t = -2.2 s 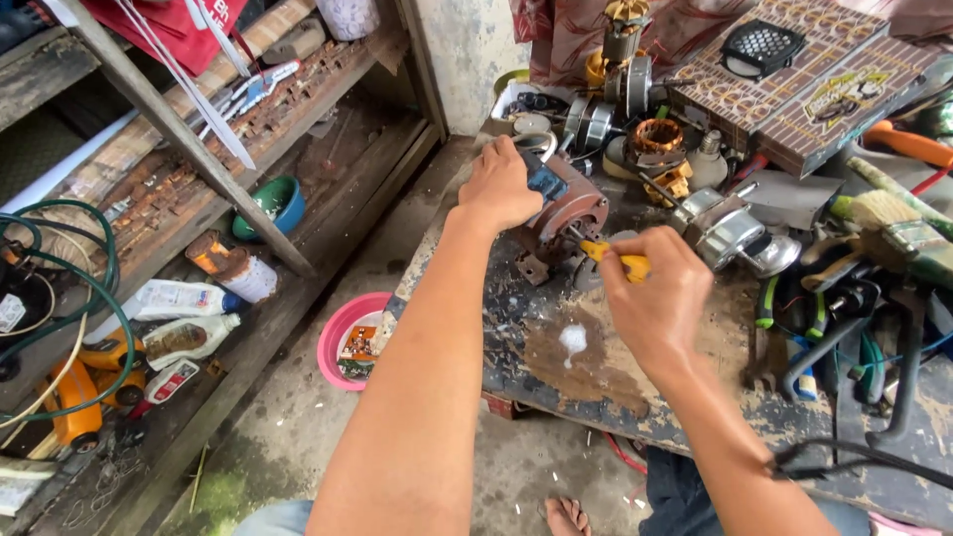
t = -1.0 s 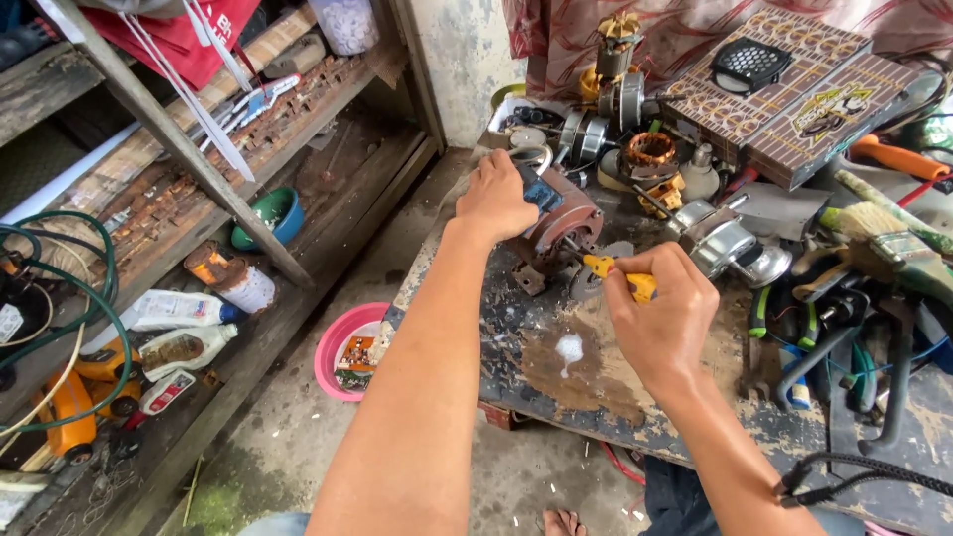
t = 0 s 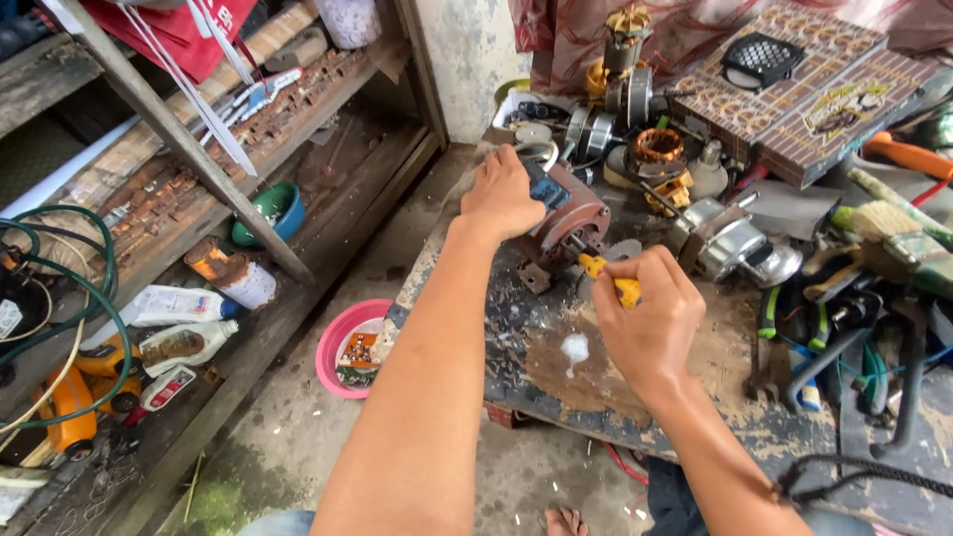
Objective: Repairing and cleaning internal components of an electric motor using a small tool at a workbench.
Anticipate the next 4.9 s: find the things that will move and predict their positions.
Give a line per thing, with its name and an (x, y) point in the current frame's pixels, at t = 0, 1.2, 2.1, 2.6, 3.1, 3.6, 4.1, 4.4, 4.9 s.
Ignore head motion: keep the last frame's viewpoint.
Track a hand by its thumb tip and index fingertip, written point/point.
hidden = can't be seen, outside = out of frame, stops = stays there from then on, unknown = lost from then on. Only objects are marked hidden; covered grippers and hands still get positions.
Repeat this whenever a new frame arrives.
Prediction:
yellow utility knife: (609, 277) (605, 279) (603, 276) (595, 278) (594, 278) (616, 252) (604, 267) (600, 270) (599, 272)
right hand: (613, 270)/(608, 273) (608, 275)/(602, 276) (602, 274)/(599, 275) (593, 275)/(590, 280) (589, 282)/(589, 285) (603, 253)/(611, 235) (596, 268)/(600, 260) (588, 272)/(589, 273) (590, 272)/(591, 272)

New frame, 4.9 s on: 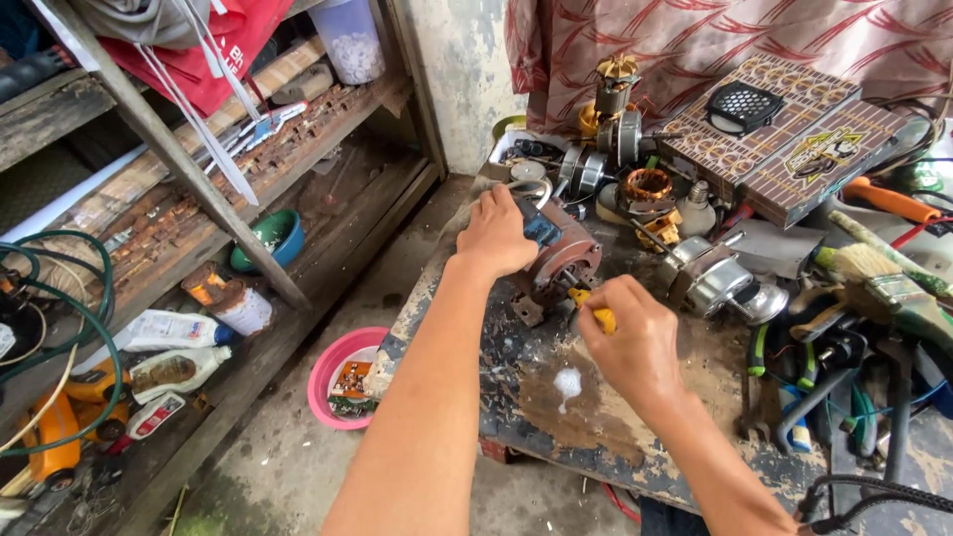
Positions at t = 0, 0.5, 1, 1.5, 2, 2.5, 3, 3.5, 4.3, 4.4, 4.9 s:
yellow utility knife: (593, 310) (594, 308) (592, 310) (599, 302) (600, 300) (604, 298) (604, 297) (608, 293) (616, 279) (619, 276) (581, 325)
right hand: (584, 309)/(585, 309) (587, 309)/(590, 309) (587, 313)/(591, 315) (592, 304)/(598, 302) (596, 303)/(600, 299) (601, 295)/(602, 296) (596, 298)/(607, 293) (600, 294)/(607, 289) (612, 281)/(622, 274) (617, 278)/(624, 273) (569, 321)/(578, 318)

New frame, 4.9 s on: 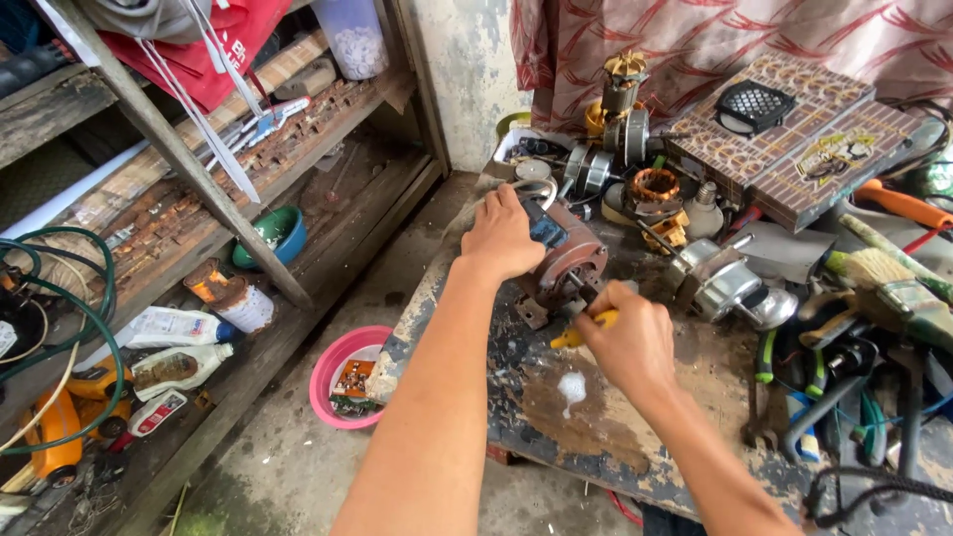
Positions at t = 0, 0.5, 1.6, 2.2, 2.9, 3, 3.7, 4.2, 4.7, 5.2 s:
yellow utility knife: (585, 329) (631, 297) (605, 315) (630, 288) (617, 300) (623, 295) (628, 291) (616, 303) (611, 305) (635, 290)
right hand: (574, 325)/(583, 322) (640, 282)/(648, 283) (600, 310)/(604, 315) (623, 290)/(629, 284) (612, 295)/(618, 294) (619, 291)/(627, 287) (622, 290)/(629, 285) (607, 302)/(614, 303) (603, 309)/(606, 309) (627, 291)/(636, 281)

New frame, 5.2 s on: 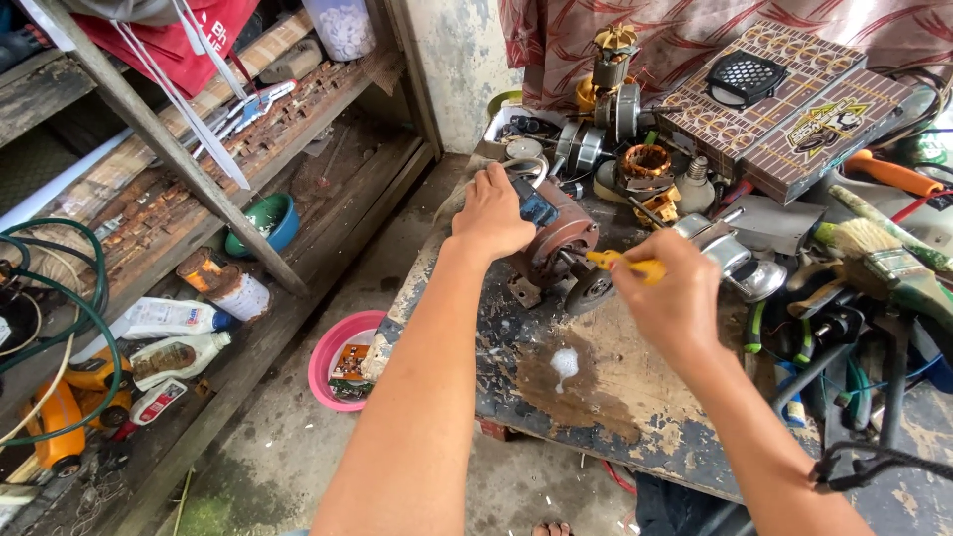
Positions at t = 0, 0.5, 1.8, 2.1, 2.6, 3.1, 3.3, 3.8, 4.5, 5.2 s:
yellow utility knife: (624, 265) (648, 253) (615, 270) (620, 277) (642, 275) (630, 277) (630, 281) (623, 292) stops
right hand: (617, 266)/(625, 256) (648, 251)/(663, 245) (609, 274)/(616, 265) (622, 273)/(627, 267) (648, 270)/(655, 262) (630, 271)/(639, 266) (629, 278)/(640, 272) (623, 286)/(634, 282) (621, 287)/(632, 287) (621, 286)/(630, 295)

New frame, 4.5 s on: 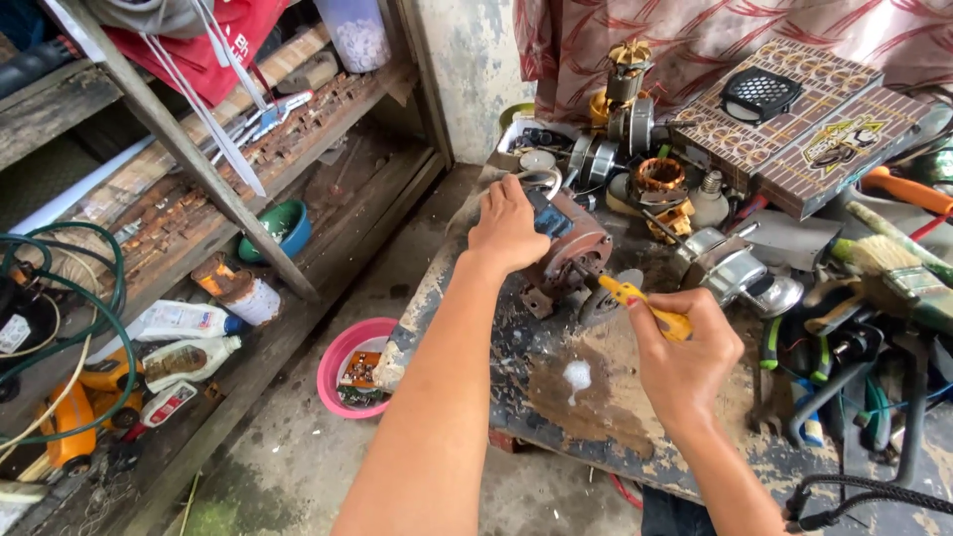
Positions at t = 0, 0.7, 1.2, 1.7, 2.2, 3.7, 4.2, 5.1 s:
right hand: (639, 299)/(650, 298) (640, 297)/(648, 306) (630, 294)/(637, 299) (633, 295)/(640, 301) (634, 295)/(642, 304) (635, 293)/(640, 306) (623, 294)/(631, 301) (636, 292)/(643, 310)

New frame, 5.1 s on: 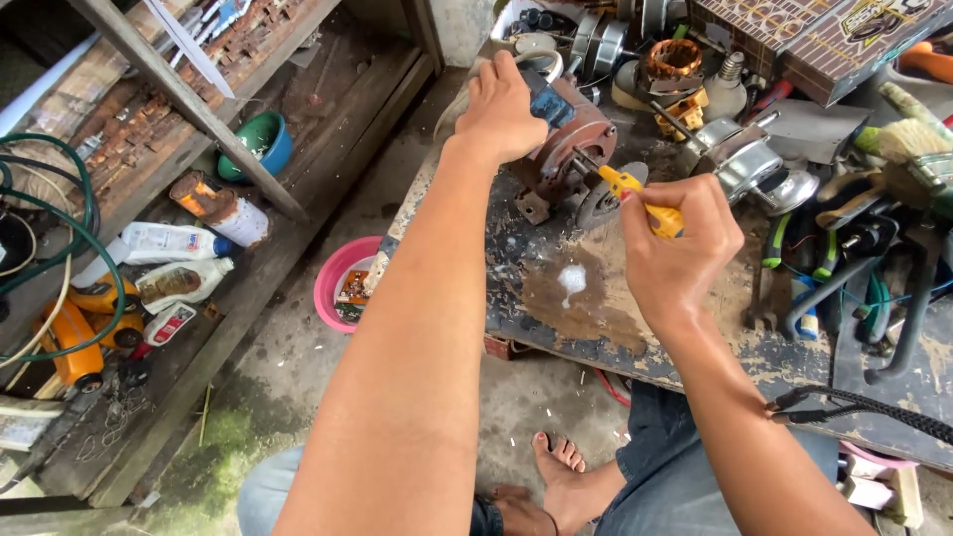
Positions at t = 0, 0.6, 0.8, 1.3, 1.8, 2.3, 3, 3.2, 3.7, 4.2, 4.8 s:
yellow utility knife: (637, 198) (633, 198) (631, 198) (636, 195) (641, 191) (642, 202) (679, 188) (676, 184) (676, 192) (681, 195) (668, 188)
right hand: (638, 182)/(644, 200) (632, 189)/(639, 195) (630, 190)/(635, 194) (632, 188)/(640, 189) (639, 183)/(645, 187) (675, 178)/(672, 189) (677, 189)/(702, 185) (676, 187)/(694, 183) (678, 194)/(696, 188) (679, 197)/(698, 193) (667, 189)/(683, 182)

